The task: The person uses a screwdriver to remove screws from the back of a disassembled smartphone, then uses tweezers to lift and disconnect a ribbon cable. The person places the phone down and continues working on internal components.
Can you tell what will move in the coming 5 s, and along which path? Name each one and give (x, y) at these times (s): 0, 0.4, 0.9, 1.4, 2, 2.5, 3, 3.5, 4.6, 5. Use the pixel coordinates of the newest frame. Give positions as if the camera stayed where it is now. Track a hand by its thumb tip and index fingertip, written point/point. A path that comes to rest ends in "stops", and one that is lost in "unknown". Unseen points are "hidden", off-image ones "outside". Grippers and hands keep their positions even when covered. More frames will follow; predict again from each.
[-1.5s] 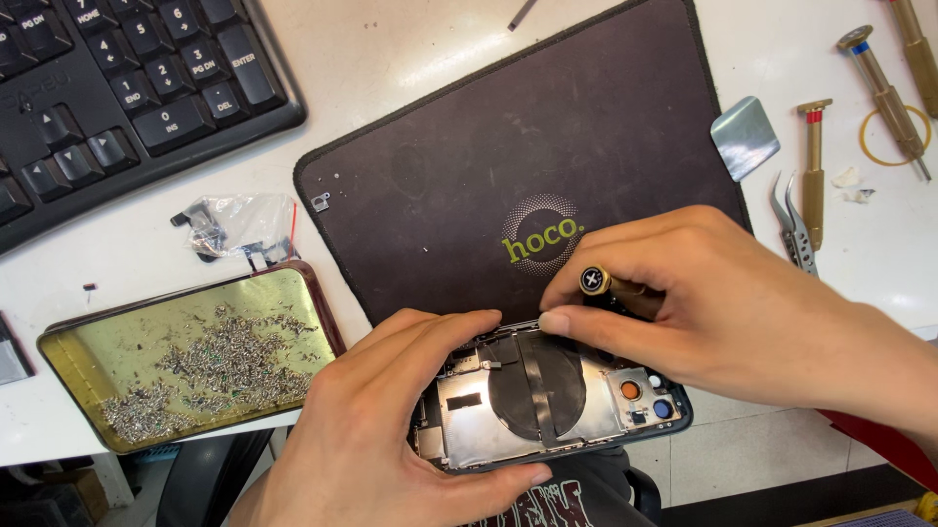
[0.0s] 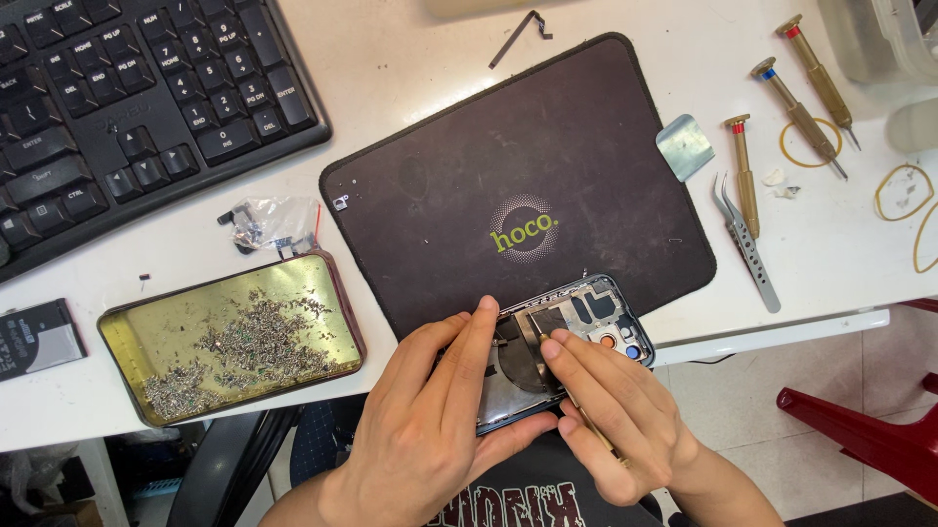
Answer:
opened smartphone chassis: (539, 359) (538, 360) (537, 359) (538, 361) (541, 368) (525, 365) (507, 358) (515, 356) (525, 361) (530, 361)
gold screwdriver with black band: (580, 403) (574, 395) (573, 393) (569, 393) (567, 383) (575, 368) (603, 358) (606, 365) (585, 367) (570, 367)
left hand: (544, 434)/(485, 308) (548, 438)/(488, 310) (539, 431)/(487, 311) (535, 432)/(488, 312) (528, 446)/(485, 330) (513, 448)/(462, 335) (511, 439)/(448, 317) (511, 441)/(455, 320) (524, 443)/(460, 315) (524, 441)/(462, 317)
right hand: (561, 393)/(578, 408) (559, 399)/(575, 407) (551, 417)/(560, 397) (539, 419)/(552, 394) (563, 380)/(542, 365) (579, 378)/(576, 356) (616, 381)/(609, 358) (617, 388)/(613, 362) (594, 385)/(592, 360) (575, 386)/(566, 371)

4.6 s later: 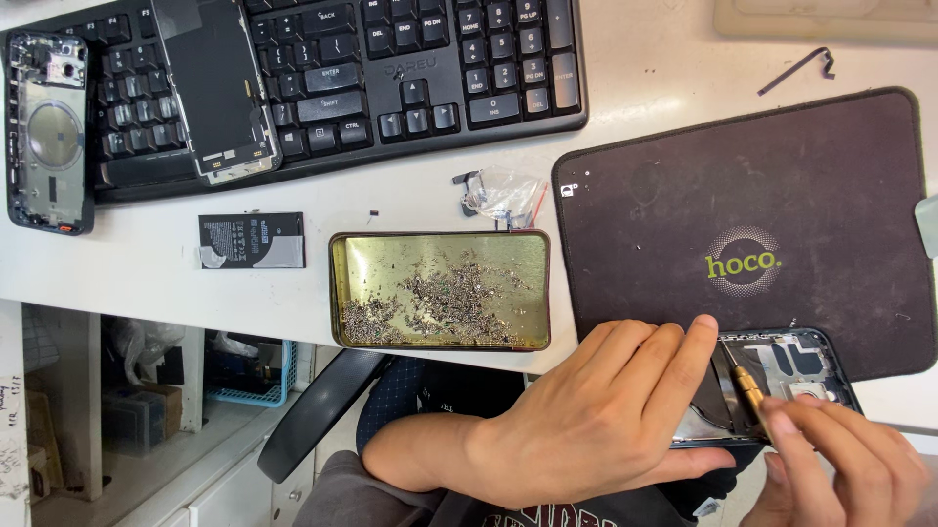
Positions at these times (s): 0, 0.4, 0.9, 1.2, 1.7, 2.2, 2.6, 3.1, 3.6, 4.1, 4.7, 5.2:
opened smartphone chassis: (744, 388) (748, 390) (765, 386) (743, 387) (738, 378) (768, 375) (768, 399) (789, 385) (740, 433) (652, 437) (596, 439) (639, 399)
gold screwdriver with black band: (762, 414) (748, 409) (766, 402) (820, 440) (917, 445) (839, 455) (906, 415) outside (730, 524) (862, 378) (686, 269) (827, 224)
left hand: (720, 470)/(693, 324) (718, 468)/(694, 326) (728, 456)/(722, 317) (712, 451)/(725, 322) (708, 447)/(728, 334) (748, 459)/(787, 436) (497, 310)/(486, 283) (717, 470)/(775, 342) (743, 492)/(681, 361) (656, 490)/(593, 363) (608, 494)/(544, 378) (651, 452)/(577, 345)
right hand: (769, 436)/(774, 409) (748, 430)/(746, 412) (769, 435)/(762, 410) (819, 465)/(861, 460) outside (899, 458)/(904, 389) outside outside (692, 526)/(685, 474) (813, 378)/(821, 337) (658, 265)/(661, 247) (787, 237)/(765, 176)

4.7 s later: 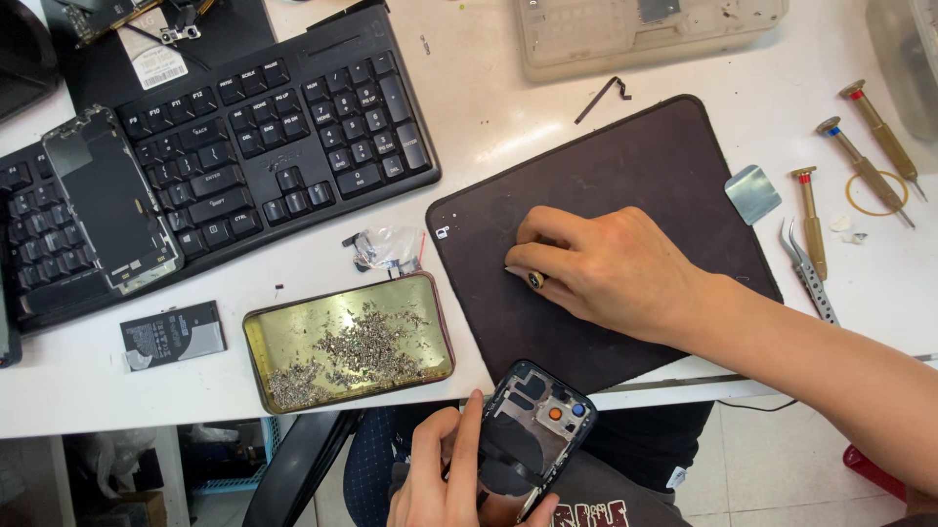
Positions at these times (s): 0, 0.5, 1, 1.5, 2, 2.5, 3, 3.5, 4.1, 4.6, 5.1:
opened smartphone chassis: (520, 446) (542, 400) (571, 325) (623, 341) (617, 307) (612, 321) (610, 316) (614, 323) stops
gold screwdriver with black band: (542, 281) (628, 225) (664, 418) (704, 291) (701, 329) (698, 372) (621, 367) (639, 350) (642, 354) (632, 356) (623, 356)
left hand: (544, 496)/(469, 403) (566, 446)/(487, 365) (627, 383)/(516, 294) (621, 412)/(581, 276) (624, 383)/(544, 270) (624, 387)/(550, 285) (619, 385)/(549, 283) (628, 389)/(582, 305) (628, 390)/(586, 305) (614, 390)/(587, 302) (600, 386)/(589, 297)
right hand: (521, 283)/(518, 268) (610, 240)/(576, 198) (622, 429)/(608, 373) (683, 304)/(628, 307) (865, 414)/(879, 393) (674, 402)/(710, 358) (616, 387)/(620, 371) (629, 372)/(651, 360) (622, 372)/(640, 358) (616, 384)/(616, 356) (602, 383)/(599, 347)

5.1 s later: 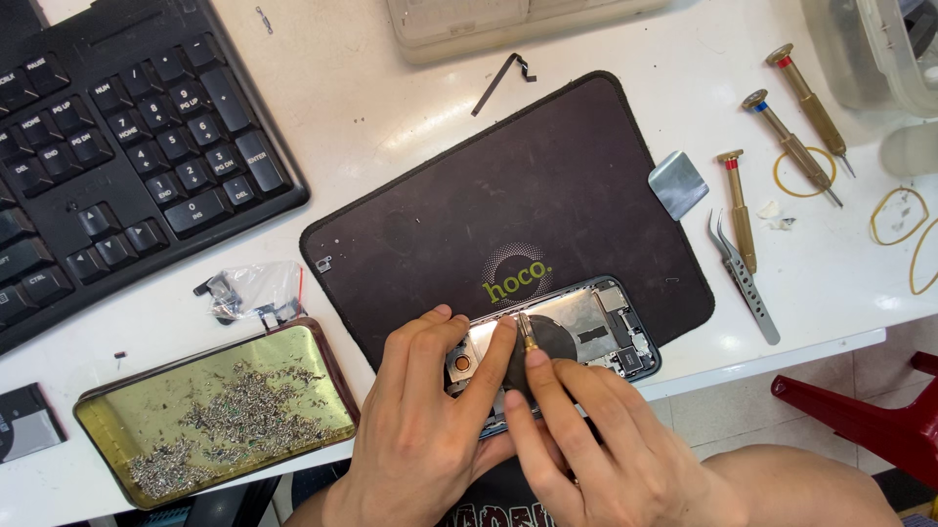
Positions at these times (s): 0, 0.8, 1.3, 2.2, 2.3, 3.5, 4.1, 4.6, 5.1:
gold screwdriver with black band: (550, 398) (556, 400) (557, 393) (563, 394) (564, 395) (561, 395) (595, 425) (701, 337) (698, 344)
left hand: (529, 425)/(509, 327) (541, 433)/(504, 331) (539, 429)/(506, 330) (539, 426)/(504, 328) (537, 428)/(503, 327) (538, 423)/(506, 325) (545, 433)/(503, 334) (531, 437)/(485, 314) (532, 435)/(479, 316)
right hand: (529, 431)/(521, 394) (538, 419)/(523, 399) (545, 436)/(529, 400) (545, 427)/(532, 406) (547, 426)/(534, 406) (539, 433)/(524, 409) (587, 438)/(581, 447) (732, 346)/(762, 293) (722, 346)/(756, 286)

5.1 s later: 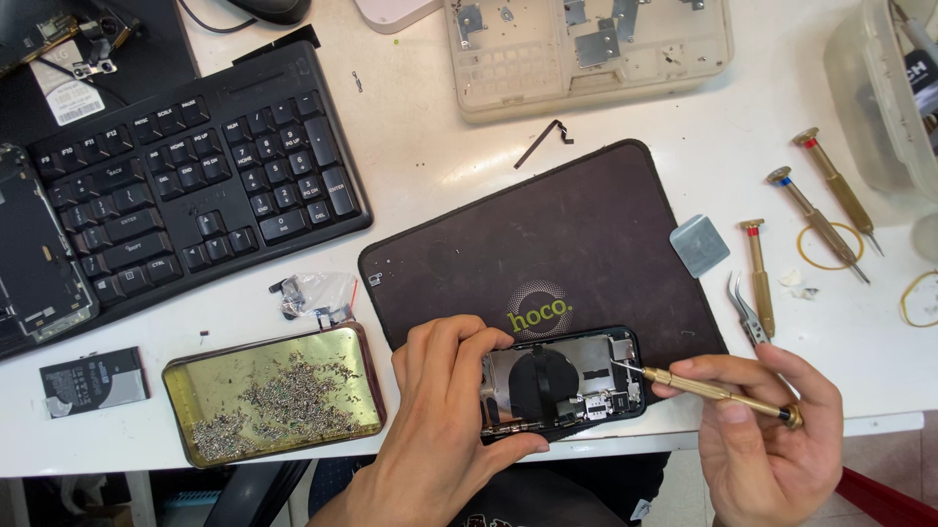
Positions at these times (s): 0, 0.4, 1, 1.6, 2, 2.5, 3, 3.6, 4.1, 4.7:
gold screwdriver with black band: (709, 392) (711, 391) (728, 375) (803, 312) (799, 310) (807, 321) (804, 323) (727, 359) (570, 353) (564, 362)
left hand: (544, 458)/(506, 341) (545, 452)/(505, 340) (544, 443)/(509, 333) stops
right hand: (732, 396)/(767, 343) (731, 395)/(763, 342) (759, 373)/(786, 309) (812, 301)/(880, 256) (801, 303)/(881, 263) (807, 314)/(905, 271) (806, 318)/(904, 273) (712, 366)/(753, 271) (556, 380)/(552, 304) (568, 385)/(576, 330)

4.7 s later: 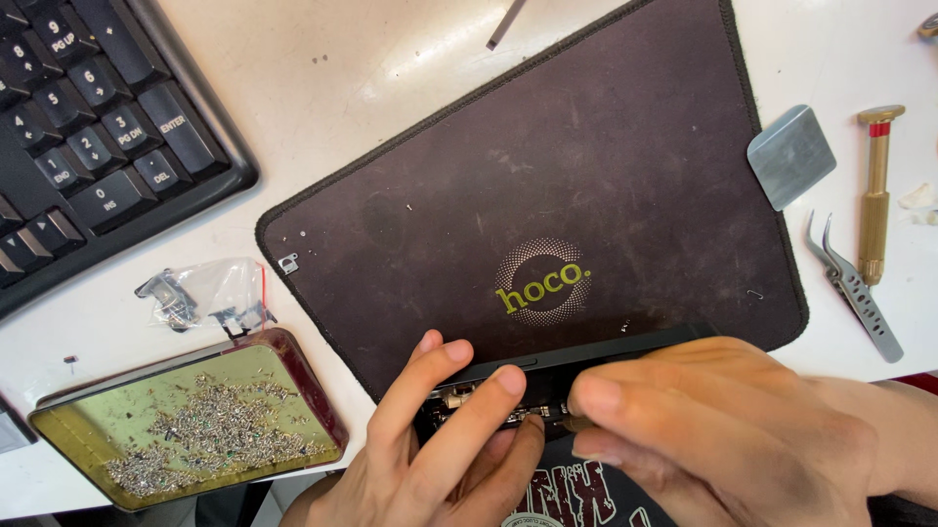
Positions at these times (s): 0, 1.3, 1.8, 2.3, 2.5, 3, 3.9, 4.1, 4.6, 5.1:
opened smartphone chassis: (554, 388) (555, 396) (558, 389) (552, 388) (553, 389) (544, 392) (541, 403) stops
gold screwdriver with black band: (577, 407) (635, 419) (625, 399) (607, 404) (600, 406) (582, 411) (576, 424) (572, 429) (570, 402) (568, 398)
left hand: (516, 430)/(529, 426) (529, 437)/(504, 419) (539, 429)/(517, 410) (538, 432)/(516, 418) (530, 431)/(525, 419) (518, 448)/(527, 426) (526, 460)/(532, 438) (527, 463)/(532, 442) (528, 458)/(533, 436) (527, 454)/(533, 438)
right hand: (583, 431)/(599, 366) (587, 454)/(561, 387) (557, 424)/(570, 374) (565, 423)/(581, 372) (564, 424)/(581, 370) (562, 420)/(567, 353) (558, 441)/(531, 374) (548, 450)/(528, 368) (563, 434)/(540, 330) (566, 425)/(538, 327)

